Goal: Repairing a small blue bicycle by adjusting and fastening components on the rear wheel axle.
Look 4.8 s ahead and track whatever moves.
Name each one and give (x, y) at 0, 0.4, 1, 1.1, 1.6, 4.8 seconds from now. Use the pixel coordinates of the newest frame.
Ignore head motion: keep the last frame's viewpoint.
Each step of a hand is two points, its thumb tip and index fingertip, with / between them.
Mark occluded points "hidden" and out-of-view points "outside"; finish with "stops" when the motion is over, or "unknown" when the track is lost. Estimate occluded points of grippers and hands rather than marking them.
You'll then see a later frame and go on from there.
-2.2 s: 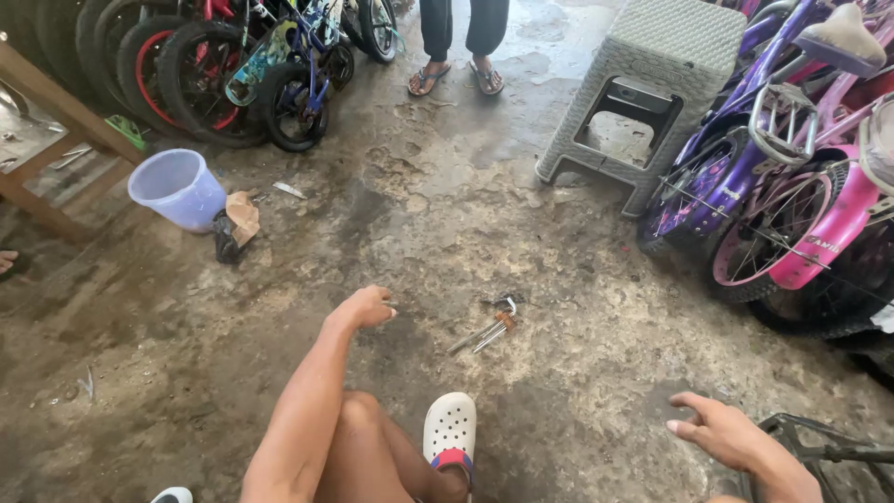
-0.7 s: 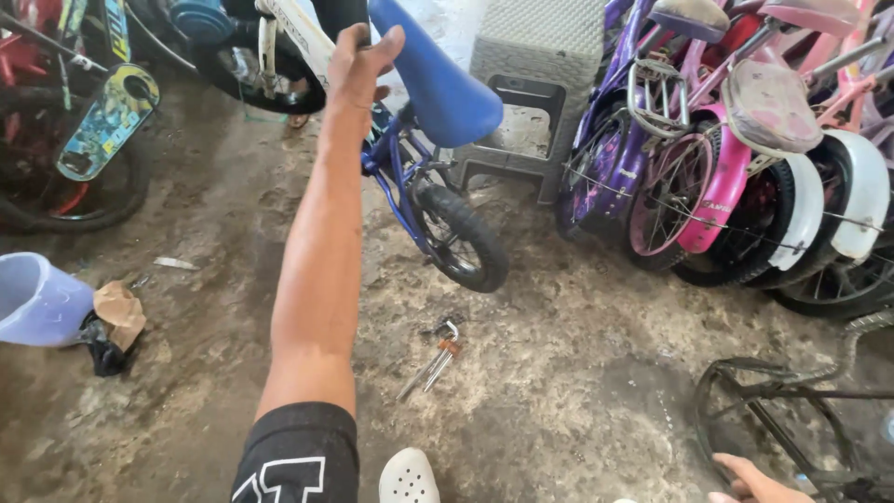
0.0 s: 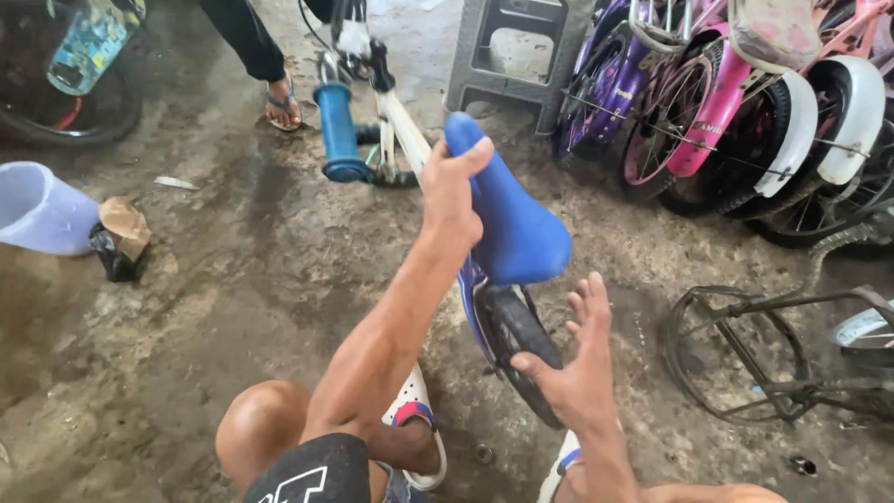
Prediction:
small blue and white bicycle: (468, 231) (501, 280) (472, 259) (467, 252) (464, 254) (519, 248)
left hand: (486, 151)/(475, 144) (539, 253)/(535, 253) (440, 222)/(458, 219) (443, 227)/(461, 215) (448, 211)/(446, 193) (527, 125)/(504, 122)
right hand: (511, 355)/(597, 279) (539, 402)/(574, 355) (527, 402)/(562, 391) (526, 406)/(564, 389) (562, 391)/(580, 376) (514, 444)/(505, 459)

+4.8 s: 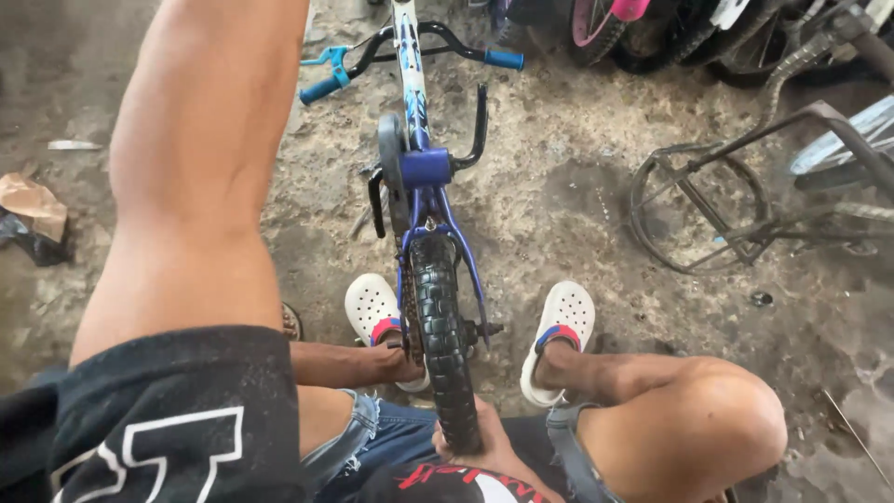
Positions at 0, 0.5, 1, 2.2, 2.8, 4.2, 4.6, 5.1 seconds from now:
small blue and white bicycle: (427, 189) (441, 196) hidden (464, 175) (455, 183) (461, 197) (441, 183) (461, 189)
right hand: (461, 392)/(452, 410) (466, 404)/(445, 414) (506, 333)/(495, 340) (504, 285)/(496, 273) (478, 293)/(483, 281) (482, 330)/(500, 300) (464, 448)/(486, 393) (496, 323)/(480, 312)

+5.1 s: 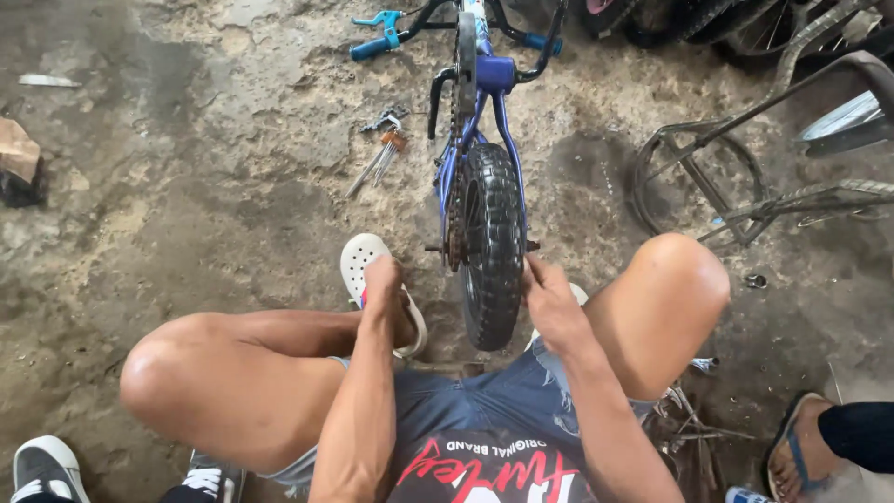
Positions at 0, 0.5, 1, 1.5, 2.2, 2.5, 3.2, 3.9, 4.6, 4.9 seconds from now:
left hand: (399, 269)/(399, 273) (435, 244)/(426, 261) (424, 246)/(426, 268) (372, 337)/(365, 329) (433, 373)/(427, 369) (419, 335)/(412, 332) (447, 232)/(442, 207) (466, 259)/(458, 227) (455, 259)/(444, 229) (447, 261)/(435, 230)
right hand: (516, 271)/(499, 260) (473, 329)/(503, 302) (498, 355)/(505, 303) (485, 367)/(480, 365) (504, 274)/(503, 275) (524, 263)/(523, 262) (480, 254)/(482, 227) (529, 245)/(524, 249) (496, 313)/(508, 293) (504, 318)/(506, 301)

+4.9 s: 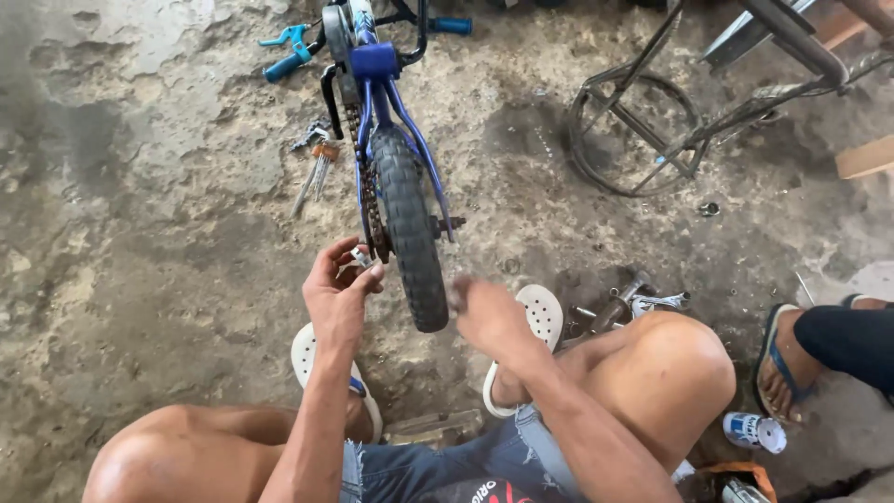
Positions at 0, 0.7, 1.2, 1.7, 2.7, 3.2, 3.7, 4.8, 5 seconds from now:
small blue and white bicycle: (388, 119) (392, 115) (389, 118) (384, 114) (405, 118) (406, 116) (402, 122) (398, 130) (401, 130)
round metal spoke wrench: (362, 257) (373, 255) (373, 257) (373, 258) (369, 259) (385, 262) (388, 251) (402, 256) (400, 256)
left hand: (379, 265)/(360, 236) (387, 266)/(369, 240) (384, 268)/(366, 242) (386, 269)/(367, 240) (393, 266)/(370, 243) (401, 265)/(389, 246) (401, 262)/(383, 234) (415, 270)/(390, 236) (415, 272)/(392, 238)
right hand: (453, 309)/(455, 291) (425, 279)/(433, 250) (474, 297)/(462, 271) (433, 336)/(435, 286) (425, 242)/(460, 215) (439, 237)/(439, 217) (438, 267)/(455, 234) (445, 270)/(450, 231) (449, 272)/(454, 230)

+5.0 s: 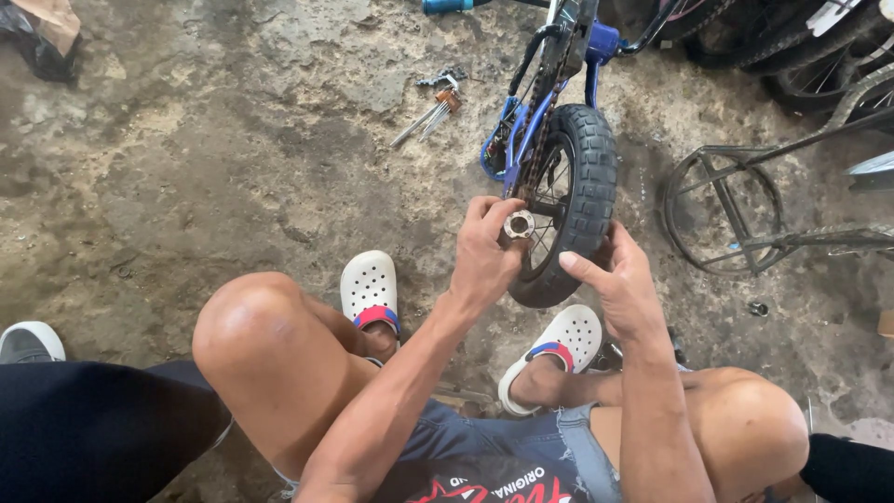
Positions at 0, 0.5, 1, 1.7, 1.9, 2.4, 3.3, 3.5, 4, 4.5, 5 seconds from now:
small blue and white bicycle: (562, 105) (562, 114) (556, 122) stops
round metal spoke wrench: (518, 224) (509, 239) (497, 238) (511, 247) (512, 251) (505, 246) (528, 252) (527, 255) stops
left hand: (524, 244)/(520, 203) (498, 238)/(505, 224) (488, 239)/(486, 236) (502, 254)/(501, 236) (503, 253)/(508, 238) (498, 248)/(495, 241) (521, 254)/(517, 250) (521, 254)/(518, 248) (524, 255)/(525, 246) (530, 249)/(521, 254) (536, 257)/(516, 257)
right hand: (566, 258)/(577, 220) (547, 300)/(552, 258) (564, 294)/(559, 281) (555, 296)/(546, 278) (547, 286)/(539, 265) (547, 268)/(546, 263) (563, 253)/(554, 254) (566, 249)/(555, 250) (560, 254)/(557, 251) (543, 258)/(546, 264) (545, 267)/(548, 269)

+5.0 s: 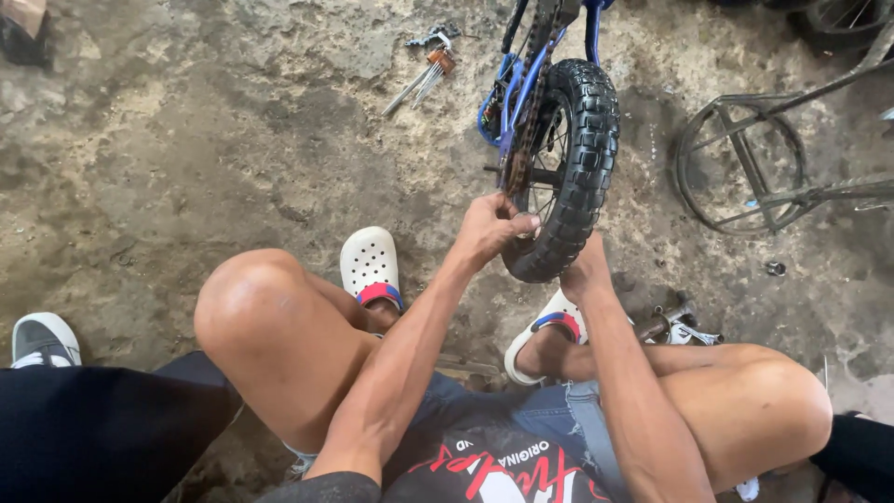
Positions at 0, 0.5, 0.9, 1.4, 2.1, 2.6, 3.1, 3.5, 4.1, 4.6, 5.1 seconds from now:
small blue and white bicycle: (552, 81) (549, 79) (548, 78) (543, 83) (544, 89) (544, 80) (545, 82) (540, 90) stops
round metal spoke wrench: (531, 226) (536, 222) (532, 219) (529, 210) (530, 225) (533, 223) (542, 220) (510, 216) (523, 225) (525, 226) (528, 218)
left hand: (535, 223)/(515, 223) (537, 221)/(513, 224) (537, 218)/(514, 223) (526, 206)/(514, 212) (526, 226)/(522, 221) (541, 221)/(521, 222) (544, 215)/(518, 222) (512, 212)/(510, 210) (518, 227)/(520, 220) (538, 231)/(522, 230) (526, 219)/(520, 219)
right hand: (545, 232)/(548, 235) (556, 230)/(553, 231) (556, 228)/(555, 228) (556, 231)/(551, 226) (569, 234)/(562, 228) (574, 233)/(569, 228) (573, 232)/(567, 229) (542, 275)/(540, 244) (560, 289)/(562, 262) (539, 297)/(549, 241) (510, 289)/(527, 231)

